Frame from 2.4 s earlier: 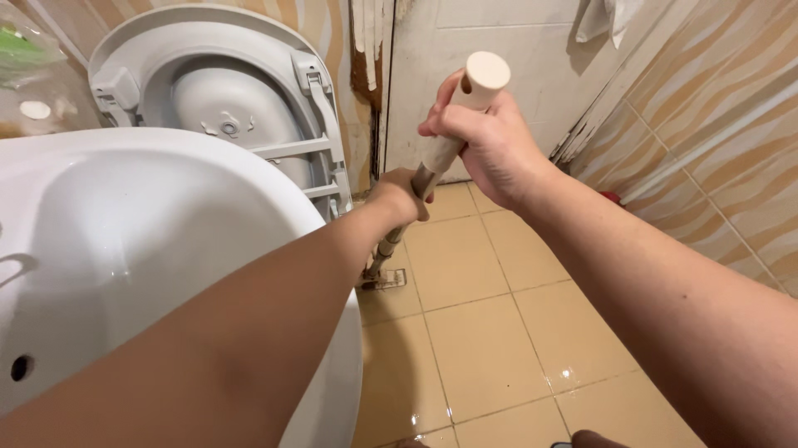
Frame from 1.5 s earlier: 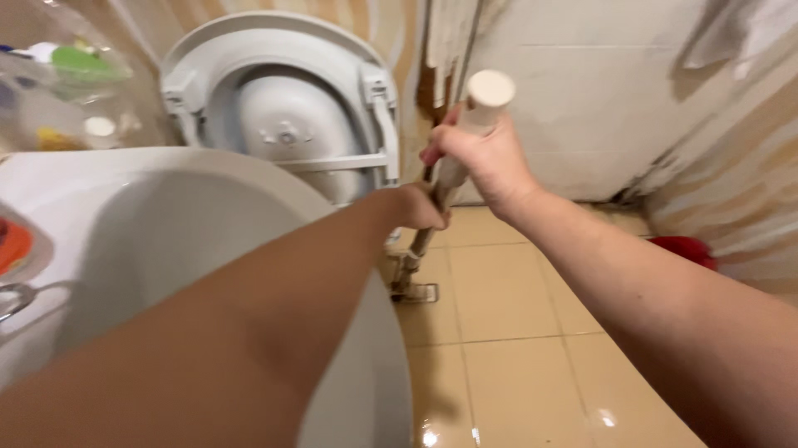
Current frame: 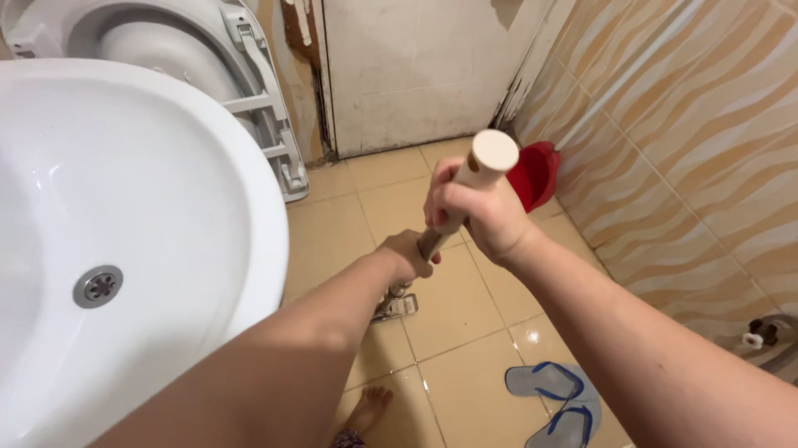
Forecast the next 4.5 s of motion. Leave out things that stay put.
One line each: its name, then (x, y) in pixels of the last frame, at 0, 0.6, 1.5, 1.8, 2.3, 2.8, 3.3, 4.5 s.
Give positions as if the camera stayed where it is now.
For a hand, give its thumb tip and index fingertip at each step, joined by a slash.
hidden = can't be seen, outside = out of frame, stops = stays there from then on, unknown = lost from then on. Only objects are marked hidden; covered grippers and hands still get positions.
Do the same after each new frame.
sponge mop with metal pole: (420, 256) (365, 190) (416, 136) (433, 123) (450, 113) (459, 125) (488, 111) (432, 152)
left hand: (425, 276)/(432, 264) (393, 180)/(400, 169) (408, 165)/(411, 164) (417, 157)/(420, 159) (441, 131)/(438, 141) (429, 152)/(430, 150) (450, 128)/(451, 127) (428, 164)/(407, 187)
right hand: (437, 198)/(440, 200) (391, 30)/(401, 22) (459, 8)/(445, 62) (479, 50)/(464, 62) (495, 51)/(497, 58) (512, 71)/(511, 78) (542, 54)/(543, 57) (500, 94)/(472, 110)

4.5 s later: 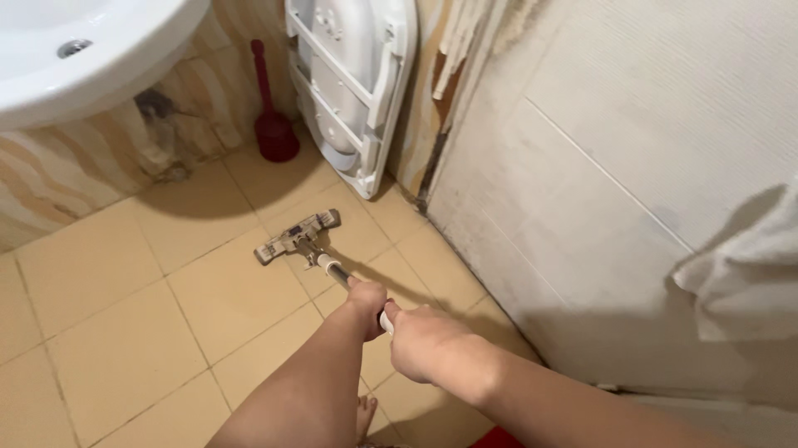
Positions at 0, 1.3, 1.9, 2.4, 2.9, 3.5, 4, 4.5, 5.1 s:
sponge mop with metal pole: (340, 275) (299, 196) (477, 239) (479, 253) (453, 249) (310, 303) (373, 222) (388, 204) (392, 217)
left hand: (376, 292)/(349, 279) (329, 243)/(335, 199) (507, 269)/(493, 243) (504, 286)/(493, 257) (479, 267)/(472, 254) (354, 306)/(351, 298) (404, 233)/(396, 221) (420, 211)/(405, 205) (417, 233)/(401, 224)
right hand: (407, 337)/(388, 304) (351, 213)/(332, 200) (585, 266)/(552, 266) (576, 292)/(547, 288) (532, 292)/(525, 294) (401, 333)/(389, 330) (420, 208)/(401, 188) (408, 188)/(443, 158) (431, 207)/(437, 168)

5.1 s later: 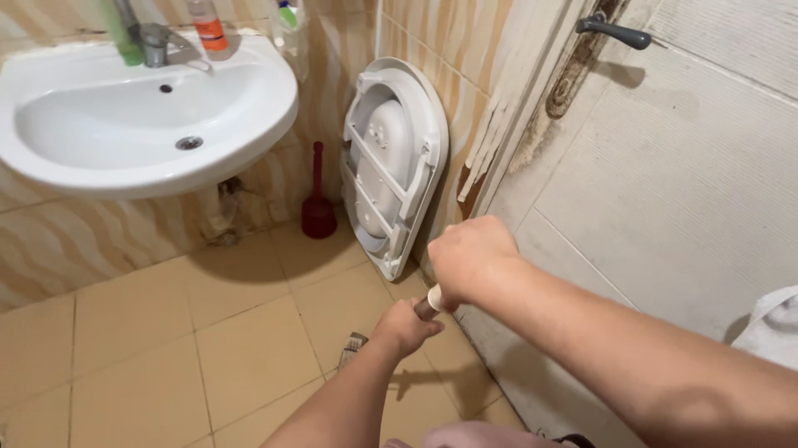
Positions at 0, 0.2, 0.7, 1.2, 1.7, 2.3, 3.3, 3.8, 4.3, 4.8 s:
sponge mop with metal pole: (420, 312) (430, 313) (368, 380) (295, 408) outside (283, 351) (509, 242) (524, 250) (537, 234) (503, 236)
left hand: (440, 328)/(425, 318) (437, 329)/(429, 318) (392, 372)/(397, 355) (333, 408)/(342, 392) outside (302, 362)/(309, 341) (517, 258)/(502, 255) (541, 263)/(529, 253) (545, 256)/(532, 255) (504, 260)/(493, 256)
right hand: (456, 310)/(463, 278) (473, 320)/(483, 280) (443, 361)/(459, 322) (359, 407)/(391, 374) outside (308, 340)/(308, 322) (553, 164)/(560, 159) (574, 196)/(582, 204) (595, 207)/(593, 192) (563, 200)/(560, 190)

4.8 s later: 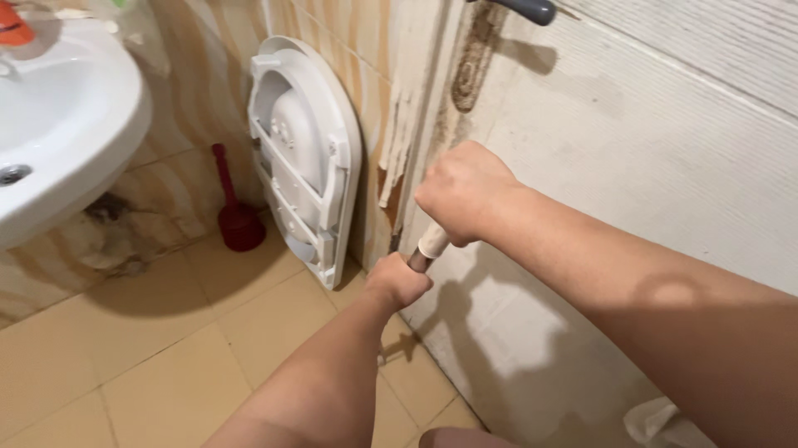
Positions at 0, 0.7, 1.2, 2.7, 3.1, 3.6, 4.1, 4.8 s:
sponge mop with metal pole: (416, 264) (281, 349) (326, 328) (346, 355) (360, 338) (373, 339) (318, 361) (165, 377)
left hand: (427, 284)/(417, 278) (338, 331)/(344, 336) (322, 308)/(347, 287) (365, 324)/(374, 322) (387, 309)/(386, 306) (408, 308)/(410, 305) (363, 327)/(364, 325) (232, 360)/(208, 329)
right hand: (469, 227)/(465, 215) (347, 282)/(350, 251) (357, 282)/(353, 257) (423, 329)/(424, 326) (475, 300)/(470, 298) (507, 306)/(505, 297) (440, 324)/(432, 322) (205, 324)/(207, 321)

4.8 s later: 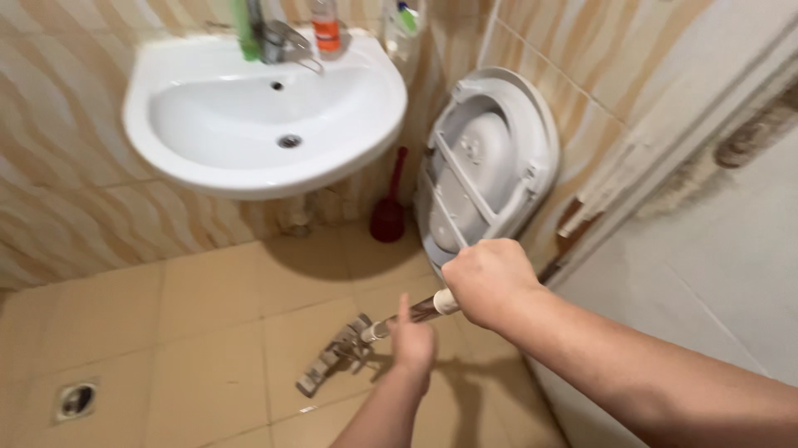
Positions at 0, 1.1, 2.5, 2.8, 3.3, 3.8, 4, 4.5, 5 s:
sponge mop with metal pole: (394, 324) (444, 309) (394, 315) (404, 315) (414, 308) (438, 287) (433, 298) (366, 300) (292, 293)
left hand: (424, 326)/(404, 292) (429, 268)/(452, 246) (384, 293)/(395, 288) (405, 296)/(414, 295) (419, 293)/(427, 292) (460, 259)/(442, 291) (449, 280)/(445, 282) (375, 281)/(384, 275) (318, 278)/(325, 273)
right hand: (476, 293)/(474, 291) (517, 289)/(513, 288) (465, 285)/(462, 288) (489, 290)/(473, 286) (504, 284)/(497, 284) (540, 251)/(508, 237) (527, 269)/(505, 256) (443, 268)/(427, 264) (362, 264)/(354, 261)

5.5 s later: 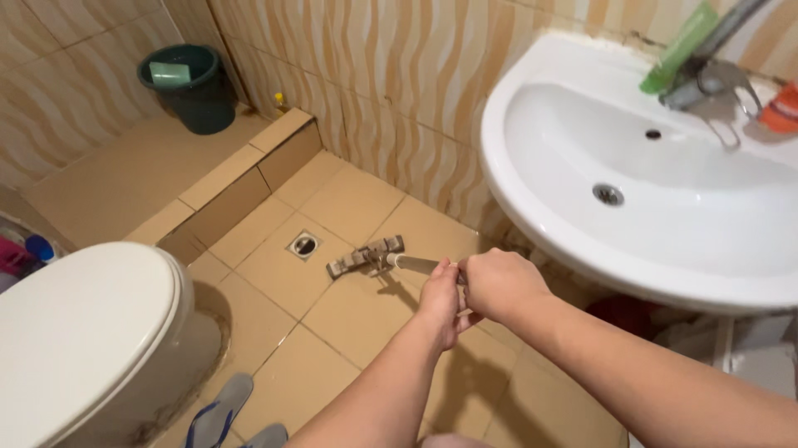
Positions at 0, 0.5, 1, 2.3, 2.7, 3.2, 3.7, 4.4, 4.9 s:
sponge mop with metal pole: (415, 265) (435, 233) (367, 160) outside outside outside outside outside outside
left hand: (456, 270)/(453, 265) (482, 236)/(477, 229) (388, 186)/(366, 170) outside outside outside outside outside outside
right hand: (477, 296)/(472, 289) (509, 237)/(499, 230) (374, 117)/(377, 110) outside outside (115, 11)/(129, 38) (102, 21)/(106, 42) (107, 32)/(122, 47) (104, 13)/(120, 21)

